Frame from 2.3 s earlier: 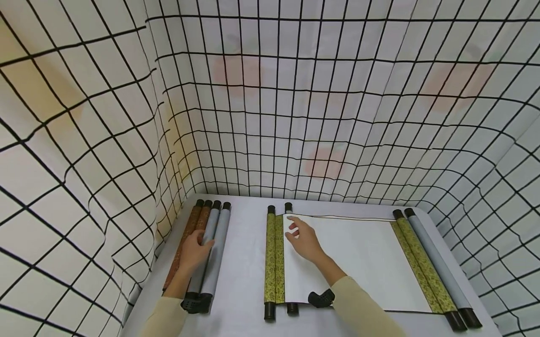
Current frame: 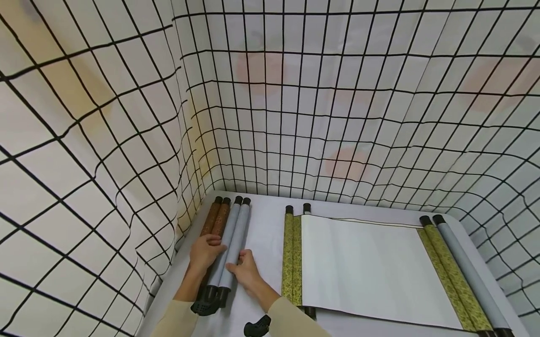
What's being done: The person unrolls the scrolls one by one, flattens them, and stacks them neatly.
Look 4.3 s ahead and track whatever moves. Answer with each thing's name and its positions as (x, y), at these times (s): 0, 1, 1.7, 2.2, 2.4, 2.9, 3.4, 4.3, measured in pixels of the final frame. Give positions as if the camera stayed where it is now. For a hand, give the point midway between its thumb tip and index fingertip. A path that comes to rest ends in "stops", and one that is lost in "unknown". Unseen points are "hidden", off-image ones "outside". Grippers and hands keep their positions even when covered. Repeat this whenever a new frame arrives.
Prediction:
gray-blue scroll with black end caps: (231, 245) (262, 234) (301, 236) (313, 237) (313, 237) (314, 237) (319, 239) (320, 239)
left hand: (227, 241) (260, 230) (300, 230) (312, 231) stops
right hand: (236, 257) (271, 247) (309, 246) (321, 239) (321, 239) (326, 240) (327, 238) (333, 232)

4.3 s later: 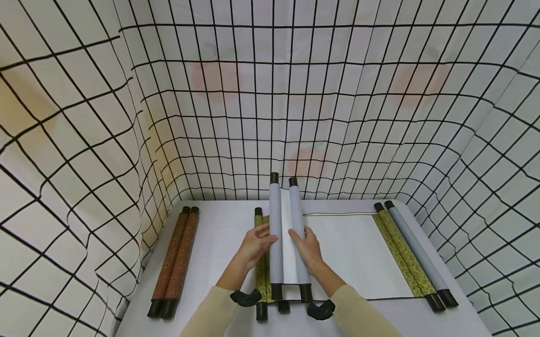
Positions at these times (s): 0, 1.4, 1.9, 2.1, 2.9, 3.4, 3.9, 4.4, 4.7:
gray-blue scroll with black end caps: (287, 235) (292, 235) (292, 233) (293, 235) (297, 237) stops
right hand: (299, 227) (312, 224) (310, 224) (313, 224) (320, 222) (322, 222) (330, 222) stops

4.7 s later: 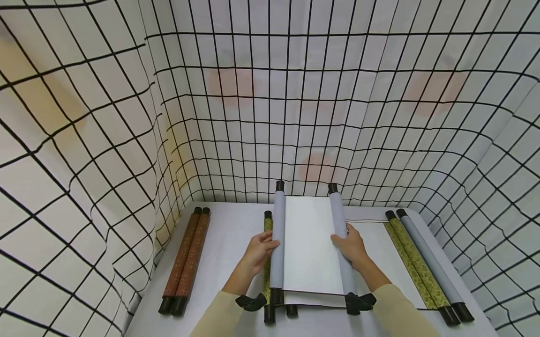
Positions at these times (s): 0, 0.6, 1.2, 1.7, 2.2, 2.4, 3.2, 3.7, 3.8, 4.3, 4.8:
left hand: (281, 235) (280, 236) (278, 237) (277, 237) (275, 237) (275, 238) (274, 236) (277, 238) (276, 240) (270, 239) (266, 242)
right hand: (342, 228) (346, 228) (346, 228) (349, 225) (355, 225) (357, 224) (360, 226) stops

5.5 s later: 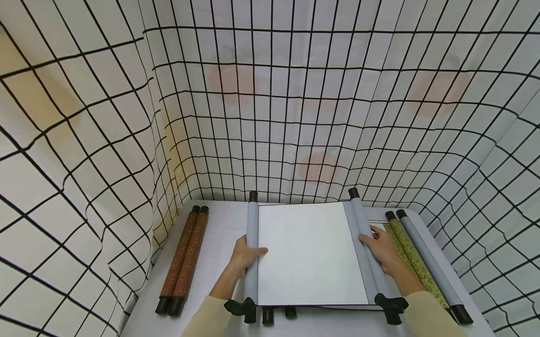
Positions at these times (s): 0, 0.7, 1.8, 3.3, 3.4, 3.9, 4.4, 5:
gray-blue scroll with black end caps: (310, 252) (313, 253) (319, 258) (323, 261) (323, 260) (328, 261) stops
left hand: (265, 242) (262, 238) (257, 240) (250, 241) (251, 240) (255, 242) (259, 243) (262, 243)
right hand: (366, 229) (376, 232) (389, 236) (401, 239) (402, 240) (409, 242) (406, 244) (404, 247)

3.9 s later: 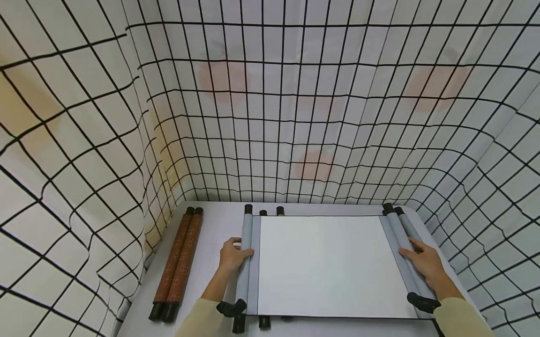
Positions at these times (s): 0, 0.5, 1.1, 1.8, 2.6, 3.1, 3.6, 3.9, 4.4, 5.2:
red-brown patterned scroll: (181, 259) (181, 259) (181, 259) (181, 259) (181, 259) (181, 259) (181, 259) (181, 259) (180, 254) (188, 247)
left hand: (251, 244) (254, 244) (258, 245) (242, 239) (222, 233) (197, 236) (170, 250) (169, 258) (173, 263) (184, 254)
right hand: (407, 240) (403, 243) (401, 245) (394, 240) (355, 227) (292, 226) (225, 247) (200, 267) (181, 284) (192, 272)

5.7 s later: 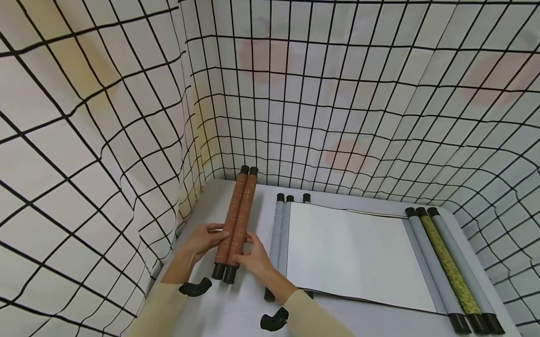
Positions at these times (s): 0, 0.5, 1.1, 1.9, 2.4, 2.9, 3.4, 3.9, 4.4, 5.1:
red-brown patterned scroll: (237, 221) (263, 218) (302, 219) (318, 220) (319, 222) (318, 223) (320, 224) (322, 224) (324, 226) (327, 228)
left hand: (232, 228) (260, 227) (297, 228) (312, 227) (310, 224) (306, 225) (307, 226) (305, 226) stops
right hand: (242, 243) (271, 237) (310, 235) (324, 215) (330, 212) (330, 215) (332, 216) (342, 214) (342, 219) (348, 222)

